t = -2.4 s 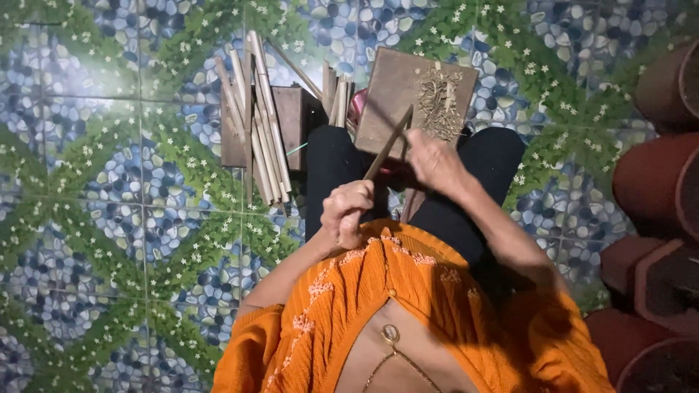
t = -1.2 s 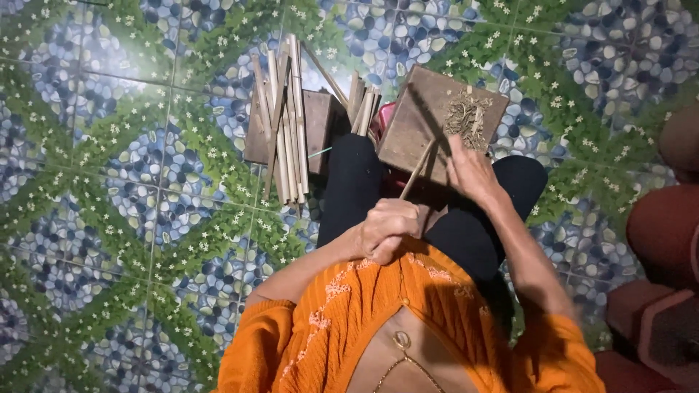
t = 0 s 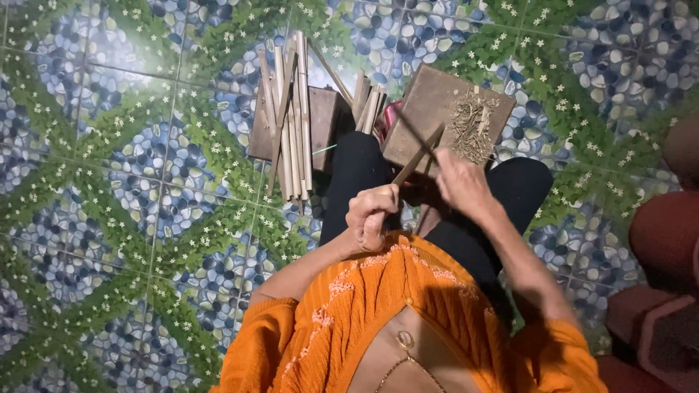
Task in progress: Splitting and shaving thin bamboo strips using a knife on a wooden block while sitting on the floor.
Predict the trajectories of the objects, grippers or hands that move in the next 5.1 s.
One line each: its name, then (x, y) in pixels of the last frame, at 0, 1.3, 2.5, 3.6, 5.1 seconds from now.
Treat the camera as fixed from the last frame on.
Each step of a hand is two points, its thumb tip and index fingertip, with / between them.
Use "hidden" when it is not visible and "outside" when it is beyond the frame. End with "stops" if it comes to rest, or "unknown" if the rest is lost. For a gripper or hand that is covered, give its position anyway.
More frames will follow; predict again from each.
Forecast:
flat brown bamboo strip: (412, 165) (398, 161) (404, 164) (400, 157) (404, 164)
long dark knife: (422, 144) (432, 126) (407, 146) (389, 147) (441, 125)
left hand: (379, 207)/(397, 215) (344, 182)/(357, 185) (389, 187)/(373, 177) (381, 186)/(365, 170) (386, 193)/(373, 180)
right hand: (439, 177)/(438, 161) (440, 167)/(443, 158) (414, 189)/(419, 169) (408, 190)/(408, 172) (446, 161)/(450, 141)

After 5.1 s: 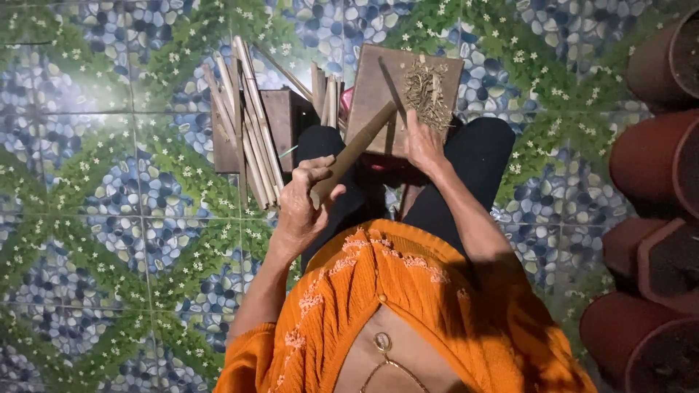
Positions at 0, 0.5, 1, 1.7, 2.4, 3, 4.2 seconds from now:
flat brown bamboo strip: (354, 151) (348, 147) (349, 145) (348, 140) (340, 135) stops
long dark knife: (398, 103) (376, 129) (343, 143) (348, 144) (358, 135) (347, 147) (352, 134)
left hand: (343, 184)/(327, 173) (332, 176)/(311, 165) (335, 172)/(313, 163) (336, 166)/(313, 157) (323, 152)/(300, 151) (329, 154)/(304, 153) (323, 160)/(274, 160)
right hand: (411, 138)/(410, 117) (388, 164)/(389, 146) (365, 176)/(361, 160) (366, 174)/(366, 157) (367, 166)/(372, 163) (357, 169)/(358, 153) (357, 166)/(365, 152)

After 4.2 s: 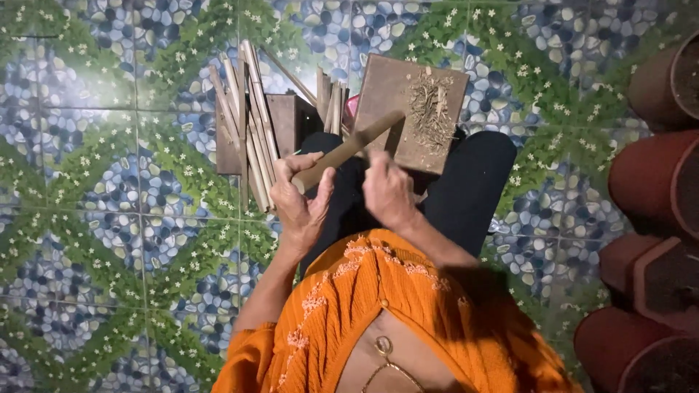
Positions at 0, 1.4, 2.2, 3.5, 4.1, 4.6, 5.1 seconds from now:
flat brown bamboo strip: (348, 148) (361, 157) (367, 149) (366, 155) (371, 154) (372, 151) (370, 160)
long dark knife: (357, 142) (402, 116) (406, 110) (405, 114) (402, 109) (376, 128) (398, 108)
left hand: (330, 168)/(284, 170) (347, 187)/(340, 177) (352, 182)/(350, 174) (356, 187)/(353, 193) (351, 192)/(350, 201) (351, 190)/(352, 193) (348, 201)/(352, 203)
right hand: (362, 174)/(370, 160) (403, 155)/(410, 139) (408, 149)/(416, 129) (408, 154)/(418, 128) (410, 152)/(413, 140) (396, 167)/(391, 151) (414, 147)/(414, 133)

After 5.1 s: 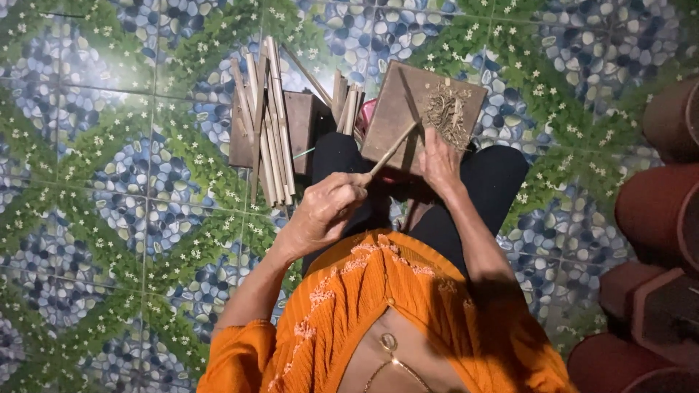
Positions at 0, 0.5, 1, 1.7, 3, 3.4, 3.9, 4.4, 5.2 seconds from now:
flat brown bamboo strip: (386, 158) (371, 153) (365, 154) (368, 150) (377, 165) (375, 159) (374, 158) (371, 155) (380, 157)
long dark knife: (414, 112) (384, 142) (412, 117) (385, 141) (417, 126) (409, 134) (406, 141) (420, 129) (426, 112)
left hand: (360, 198)/(365, 200) (358, 178)/(348, 165) (356, 182)/(340, 166) (359, 177)/(339, 162) (381, 193)/(366, 175) (373, 188)/(355, 174) (375, 185)/(354, 173) (367, 182)/(346, 172) (376, 190)/(357, 177)
right hand: (426, 152)/(427, 139) (391, 177)/(397, 158) (419, 158)/(422, 141) (395, 177)/(397, 160) (415, 165)/(422, 148) (407, 172)/(417, 162) (401, 184)/(410, 166) (422, 159)/(428, 148) (431, 152)/(432, 137)

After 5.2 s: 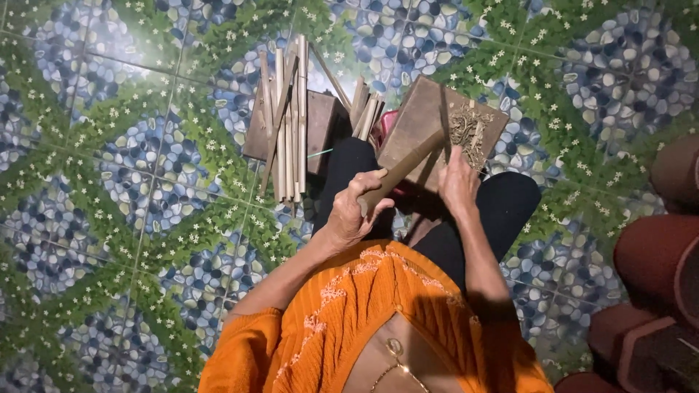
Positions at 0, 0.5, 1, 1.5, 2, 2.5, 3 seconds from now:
flat brown bamboo strip: (402, 169) (394, 169) (395, 172) (386, 160) (387, 163) (380, 160) (392, 164)
long dark knife: (446, 131) (395, 165) (445, 141) (393, 160) (445, 142) (414, 158) (417, 145)
left hand: (393, 201)/(376, 186) (387, 199)/(366, 188) (386, 194)/(365, 187) (370, 174)/(347, 172) (375, 179)/(352, 179) (360, 169)/(340, 174) (381, 180)/(357, 178)
right hand: (445, 170)/(448, 156) (406, 208)/(405, 187) (446, 177)/(450, 161) (405, 200)/(404, 182) (440, 181)/(446, 167) (416, 177)/(418, 161) (413, 190)/(420, 170)

